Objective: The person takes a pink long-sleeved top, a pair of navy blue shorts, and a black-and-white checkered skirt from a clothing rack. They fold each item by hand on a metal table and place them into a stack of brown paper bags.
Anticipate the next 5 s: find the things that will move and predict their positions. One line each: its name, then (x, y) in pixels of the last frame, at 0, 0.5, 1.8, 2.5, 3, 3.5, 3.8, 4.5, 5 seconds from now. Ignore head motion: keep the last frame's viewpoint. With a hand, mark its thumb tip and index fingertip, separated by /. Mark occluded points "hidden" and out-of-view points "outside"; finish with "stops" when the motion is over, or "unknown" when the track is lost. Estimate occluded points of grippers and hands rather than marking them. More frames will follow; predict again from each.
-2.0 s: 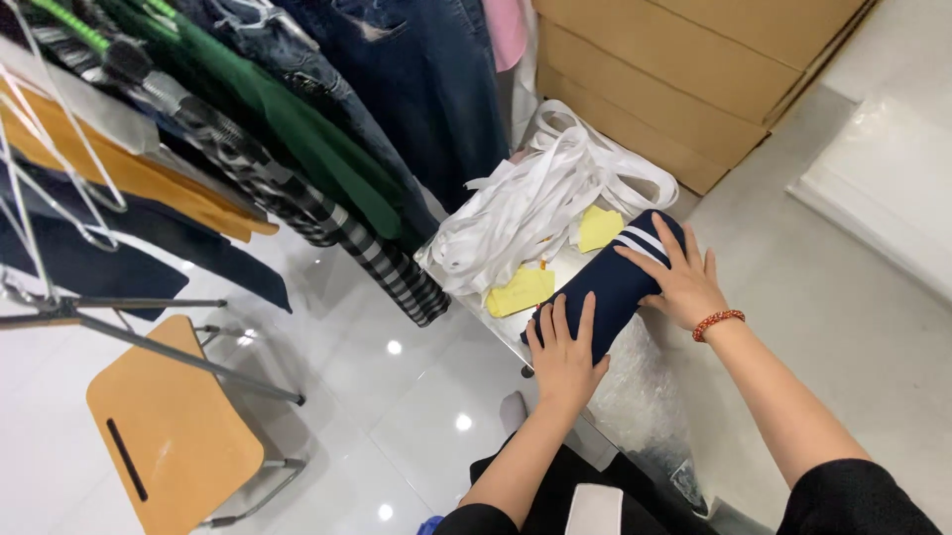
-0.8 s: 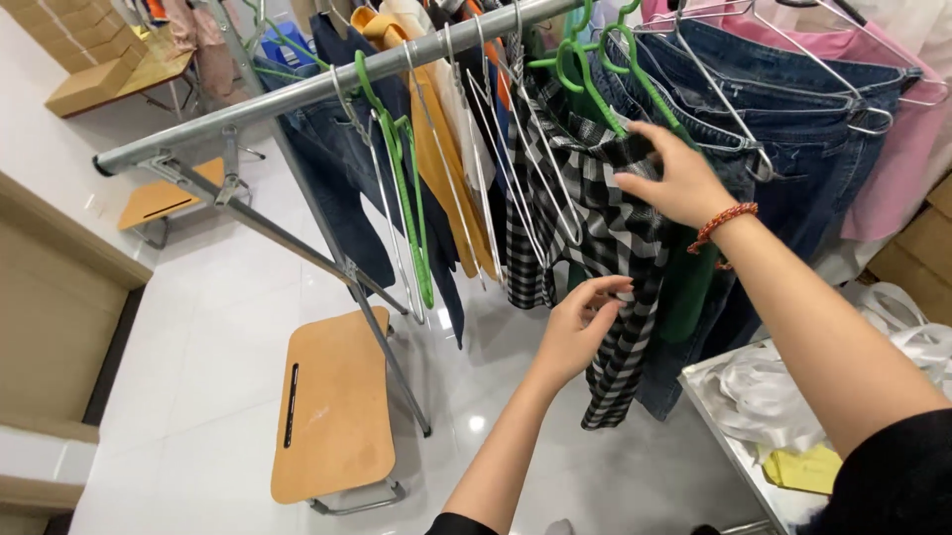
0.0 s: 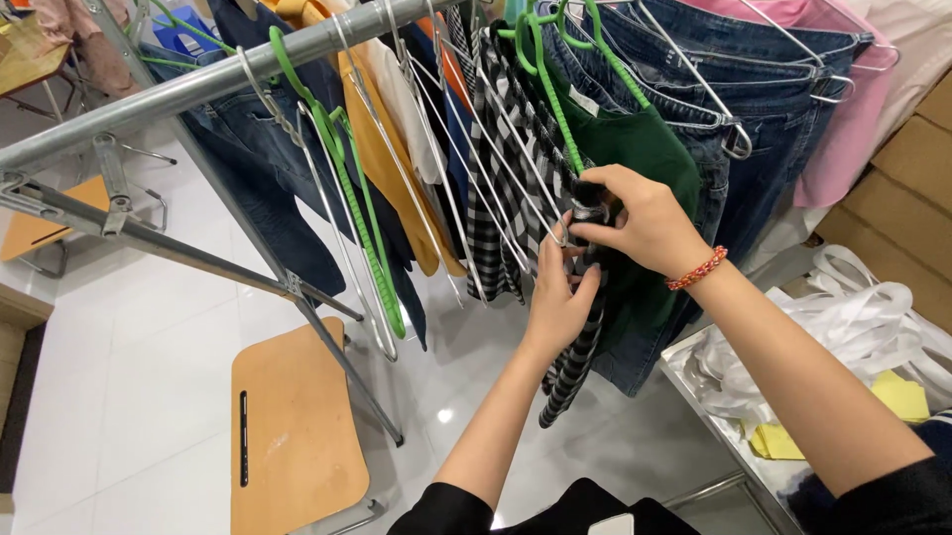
black-and-white checkered pants: (573, 275) (587, 258) (637, 444) (600, 470) (557, 509) outside outside outside outside
left hand: (591, 269)/(566, 215) (595, 280)/(576, 231) (589, 450)/(563, 447) (490, 492)/(498, 482) outside outside outside outside/(526, 534) outside/(525, 530)
right hand: (578, 225)/(583, 180) (621, 216)/(621, 209) (745, 390)/(777, 374) (719, 413)/(732, 395) (672, 518)/(643, 464) (659, 517)/(664, 499) (646, 502)/(649, 488) outside/(536, 490) outside/(507, 502)

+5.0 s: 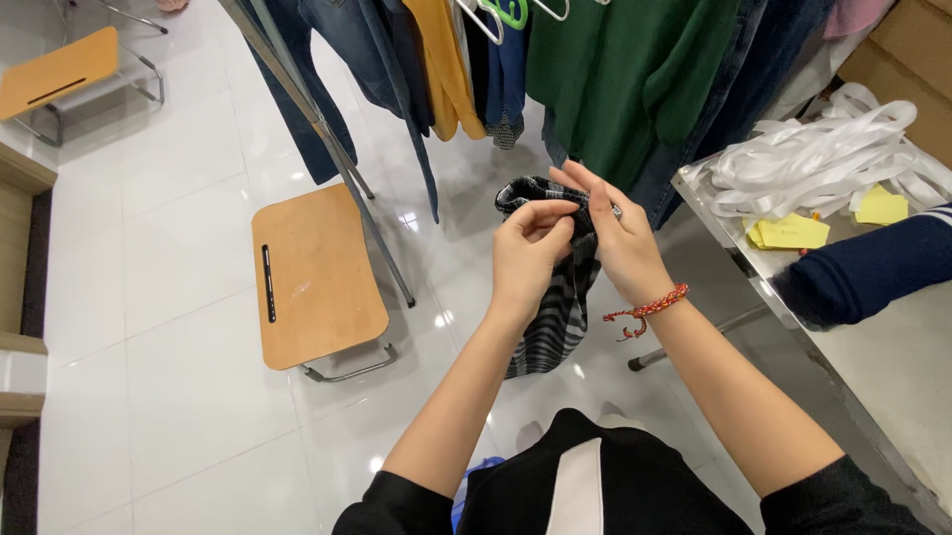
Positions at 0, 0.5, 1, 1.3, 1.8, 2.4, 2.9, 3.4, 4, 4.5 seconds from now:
black-and-white checkered pants: (562, 305) (565, 295) (617, 265) (726, 313) (930, 487) outside outside outside outside outside
left hand: (571, 221)/(573, 205) (526, 198)/(564, 189) (518, 326)/(501, 295) (594, 347)/(593, 349) (720, 418)/(715, 421) (854, 475)/(862, 469) outside outside outside outside
right hand: (595, 180)/(566, 163) (571, 230)/(577, 158) (711, 208)/(731, 133) (915, 273)/(942, 207) outside outside outside outside outside outside

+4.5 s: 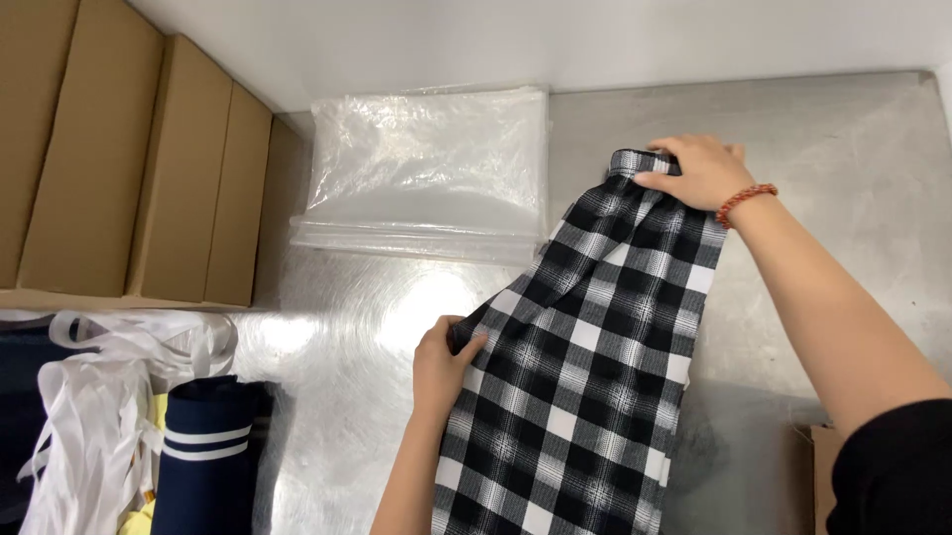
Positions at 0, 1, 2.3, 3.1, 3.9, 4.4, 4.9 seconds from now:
black-and-white checkered pants: (580, 372) (589, 385) (576, 467) (570, 470) (548, 506) (559, 493) (563, 516)
left hand: (488, 337)/(464, 325) (535, 377)/(536, 355) (533, 335)/(539, 355) (510, 348)/(506, 343) (503, 401)/(507, 345) (495, 366)/(488, 348) (468, 445)/(483, 413)
right hand: (641, 175)/(649, 148) (640, 217)/(647, 180) (633, 366)/(602, 347) (638, 381)/(630, 355) (623, 437)/(633, 379) (636, 355)/(632, 332) (682, 465)/(665, 416)

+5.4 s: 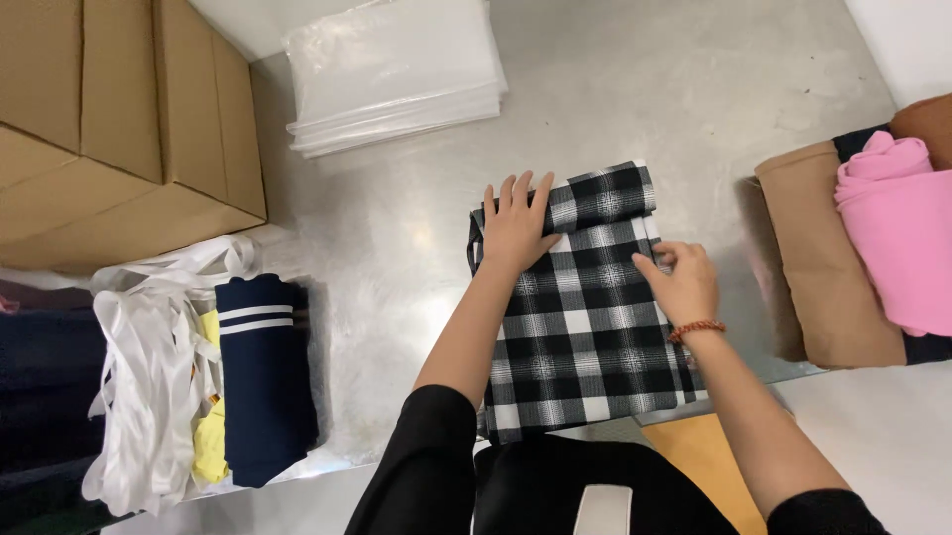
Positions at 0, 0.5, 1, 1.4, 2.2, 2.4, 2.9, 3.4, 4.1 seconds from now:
black-and-white checkered pants: (580, 312) (587, 303) (587, 295) (586, 285) (595, 266) (596, 267) (602, 265) (591, 270) (596, 283)
left hand: (554, 237)/(548, 175) (543, 205)/(547, 168) (534, 192)/(537, 159) (538, 186)/(534, 154) (547, 169)/(539, 143) (550, 170)/(540, 145) (552, 183)/(535, 139) (517, 198)/(492, 173) (510, 262)/(522, 247)
right hand: (637, 258)/(656, 252) (647, 251)/(656, 251) (705, 379)/(698, 388) (719, 365)/(736, 365) (648, 177)/(654, 178) (640, 189)/(651, 195) (639, 144)/(655, 129) (608, 183)/(588, 137) (679, 154)/(648, 142)

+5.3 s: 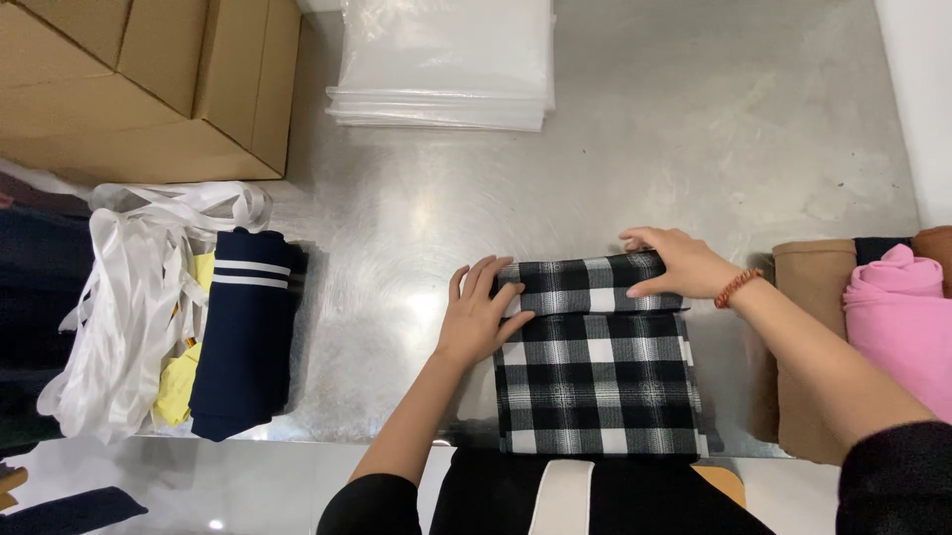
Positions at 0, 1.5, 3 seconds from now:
black-and-white checkered pants: (595, 342) (563, 315) (326, 331)
left hand: (532, 314)/(520, 287) (510, 323)/(512, 293) (341, 399)/(304, 377)
right hand: (625, 296)/(621, 237) (599, 301)/(602, 282) (375, 331)/(382, 258)

